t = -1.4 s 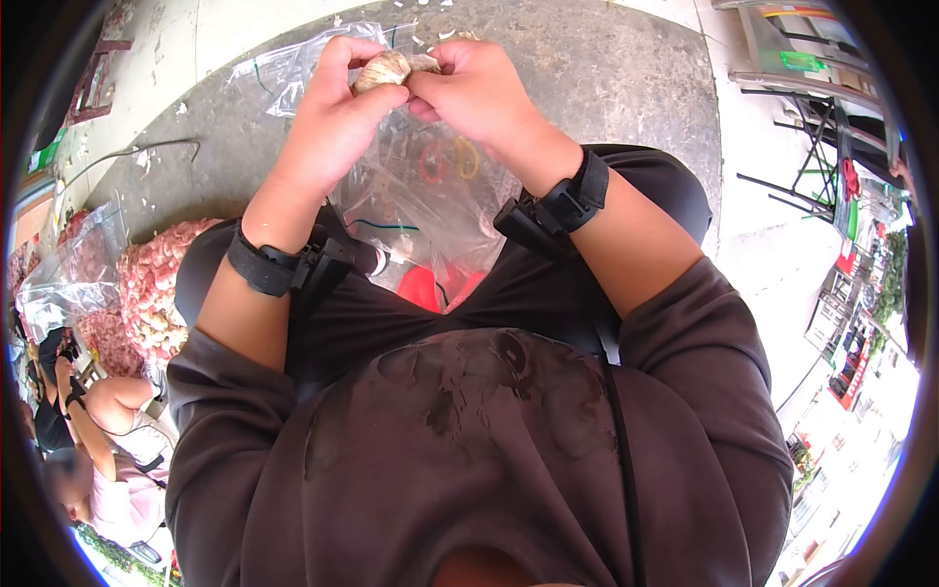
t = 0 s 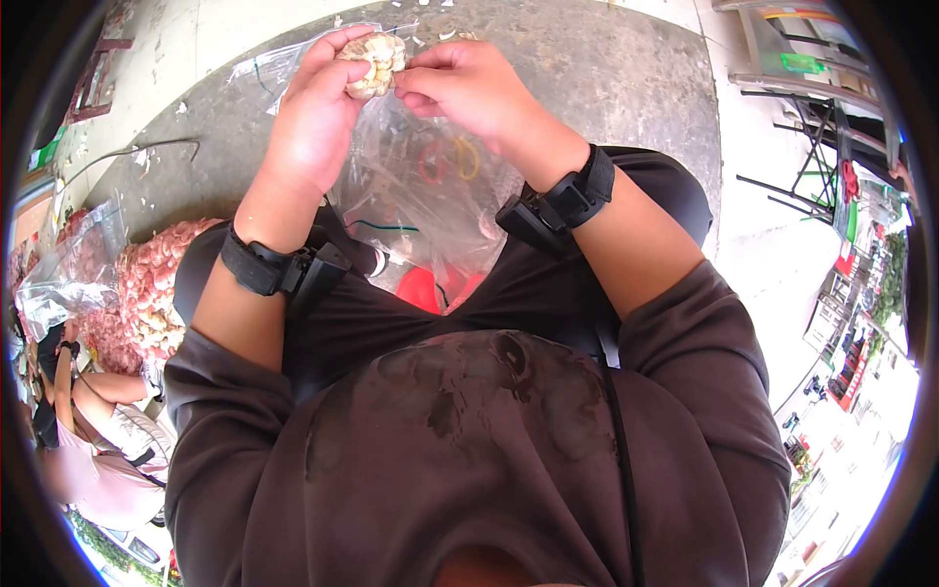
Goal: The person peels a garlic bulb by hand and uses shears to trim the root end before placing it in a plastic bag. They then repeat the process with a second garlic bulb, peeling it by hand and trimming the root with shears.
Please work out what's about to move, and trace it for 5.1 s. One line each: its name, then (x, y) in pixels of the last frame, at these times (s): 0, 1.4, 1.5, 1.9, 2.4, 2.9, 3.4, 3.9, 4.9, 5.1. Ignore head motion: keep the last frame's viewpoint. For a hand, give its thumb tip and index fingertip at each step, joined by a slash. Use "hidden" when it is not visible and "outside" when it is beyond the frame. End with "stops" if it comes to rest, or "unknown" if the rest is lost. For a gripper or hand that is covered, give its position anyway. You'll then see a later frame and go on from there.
white garlic bulb: (373, 65) (367, 72) (368, 73) (378, 88) (361, 80) (370, 66) (388, 77) stops
left hand: (360, 63)/(374, 28) (337, 66)/(364, 39) (339, 62)/(363, 38) (372, 46)/(388, 49) (353, 41)/(389, 46) (421, 80)/(396, 8) (413, 104)/(407, 42) (419, 112)/(407, 39) stops
right hand: (397, 80)/(399, 79) (399, 75)/(388, 67) (399, 72)/(389, 64) (396, 74)/(396, 66) (440, 42)/(437, 35) (408, 67)/(413, 69) (414, 98)/(425, 95) (407, 87)/(415, 104) (424, 88)/(442, 89) (439, 72)/(450, 75)

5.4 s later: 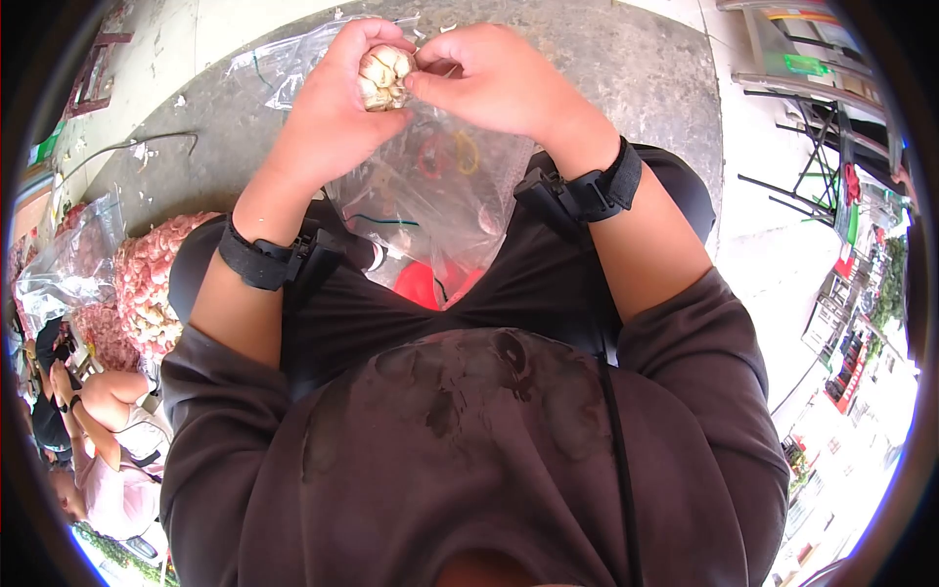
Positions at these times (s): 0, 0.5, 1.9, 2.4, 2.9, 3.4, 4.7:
white garlic bulb: (386, 76) (387, 82) (360, 61) (373, 77) (374, 64) stops
left hand: (407, 105)/(401, 41) (401, 110)/(406, 55) (369, 84)/(373, 27) (366, 108)/(393, 38) (370, 91)/(388, 20) (392, 80)/(375, 18) (387, 96)/(379, 25)
right hand: (423, 83)/(423, 77) (415, 91)/(412, 96) (462, 38)/(461, 38) (400, 58)/(392, 74) (431, 46)/(423, 21) (417, 72)/(421, 52) (419, 68)/(427, 59)

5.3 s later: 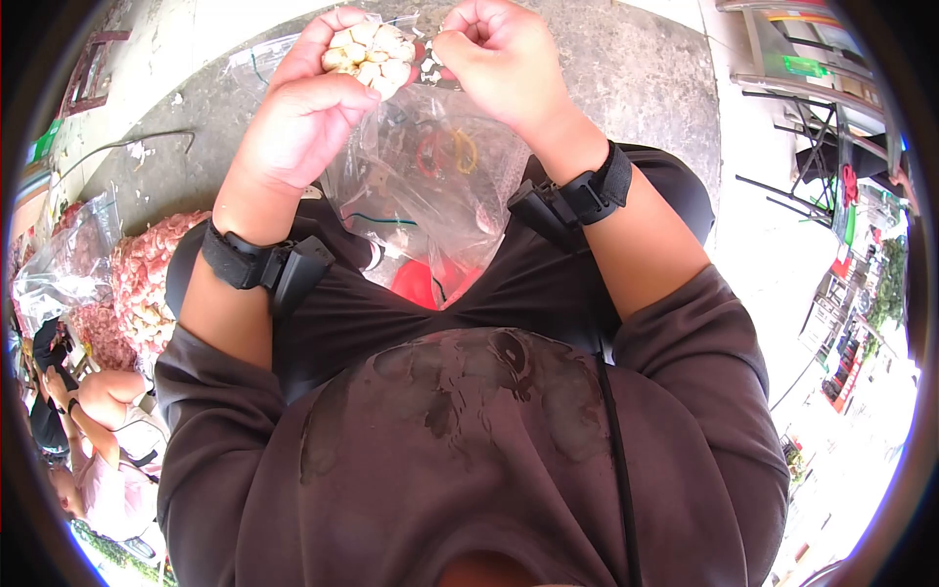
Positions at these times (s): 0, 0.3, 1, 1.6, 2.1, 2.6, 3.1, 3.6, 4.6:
white garlic bulb: (368, 59) (364, 61) (370, 65) (366, 59) (368, 62) (372, 72) (344, 84) (348, 80) (326, 46)
left hand: (362, 94)/(377, 15) (360, 100)/(369, 20) (375, 108)/(383, 29) (327, 91)/(364, 13) (312, 97)/(369, 10) (346, 46)/(388, 15) (319, 55)/(366, 34) (316, 25)/(365, 30) (288, 19)/outside
right hand: (436, 41)/(445, 42) (413, 65)/(415, 58) (418, 66)/(428, 65) (431, 43)/(445, 46) (420, 50)/(427, 42) (414, 60)/(404, 53) outside (405, 62)/(397, 20) outside

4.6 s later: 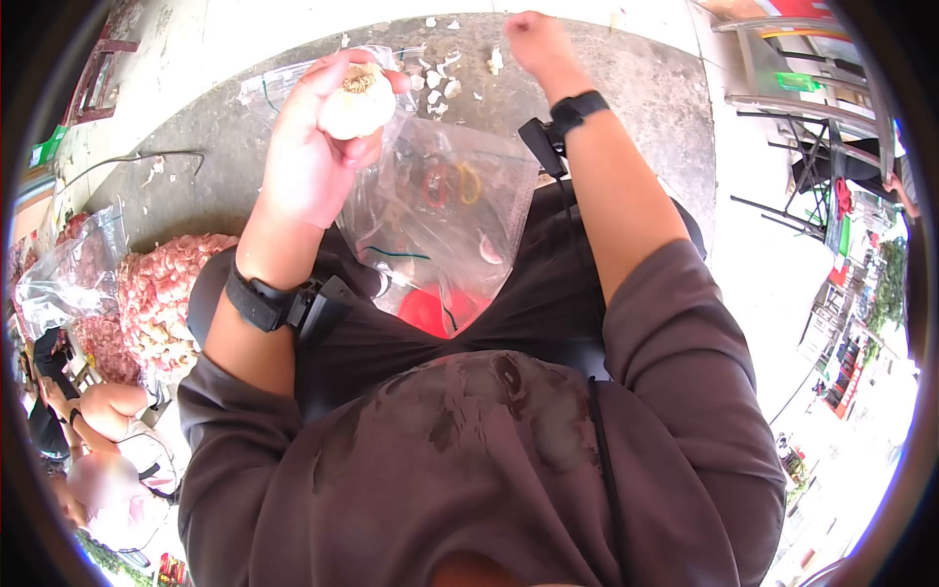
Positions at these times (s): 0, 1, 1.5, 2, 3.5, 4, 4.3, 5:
white garlic bulb: (357, 103) (387, 55) (334, 33) (279, 39) (319, 25) (321, 54) (338, 56) (333, 63)
orange and yellow handled shears: hidden (455, 156) (491, 42) (395, 75) (412, 45) (387, 79) (402, 81) (399, 88)
left hand: (320, 73)/(368, 54) (397, 37)/(374, 42) (271, 31)/outside (242, 74)/(268, 10) (267, 40)/outside (263, 53)/(343, 16) (283, 46)/(360, 15) (284, 48)/(340, 50)
right hand: (508, 33)/(505, 31) (443, 183)/(473, 157) (459, 61)/(505, 41) (368, 171)/(412, 29) (399, 96)/(408, 18) (383, 132)/(402, 40) (391, 138)/(417, 45) (403, 128)/(409, 91)

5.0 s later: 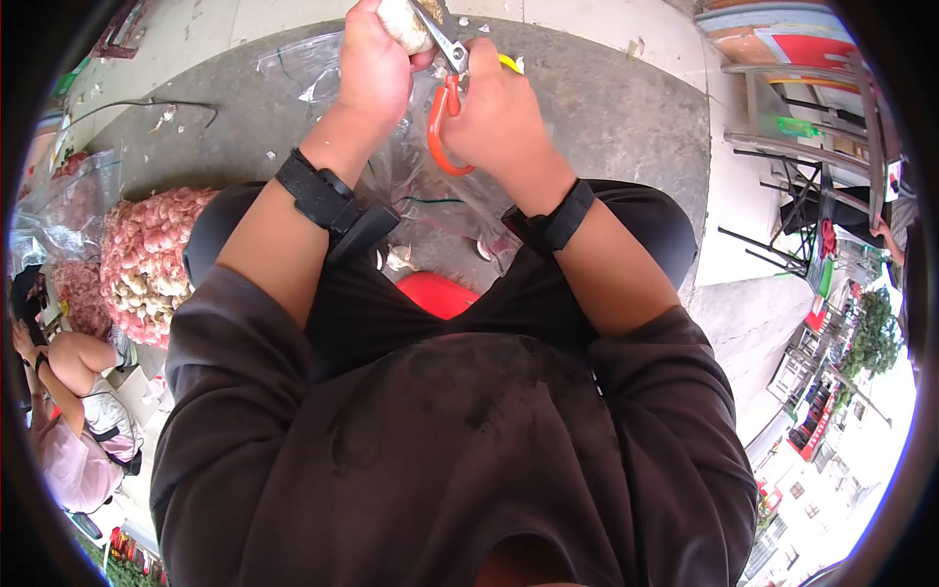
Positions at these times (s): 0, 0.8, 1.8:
white garlic bulb: (409, 19) (415, 29) (408, 38)
orange and yellow handled shears: (456, 59) (477, 62) (462, 70)
left hand: outside/(420, 9) outside/(442, 24) outside/(411, 11)
right hand: (454, 94)/(467, 62) (458, 111)/(487, 59) (463, 112)/(477, 78)

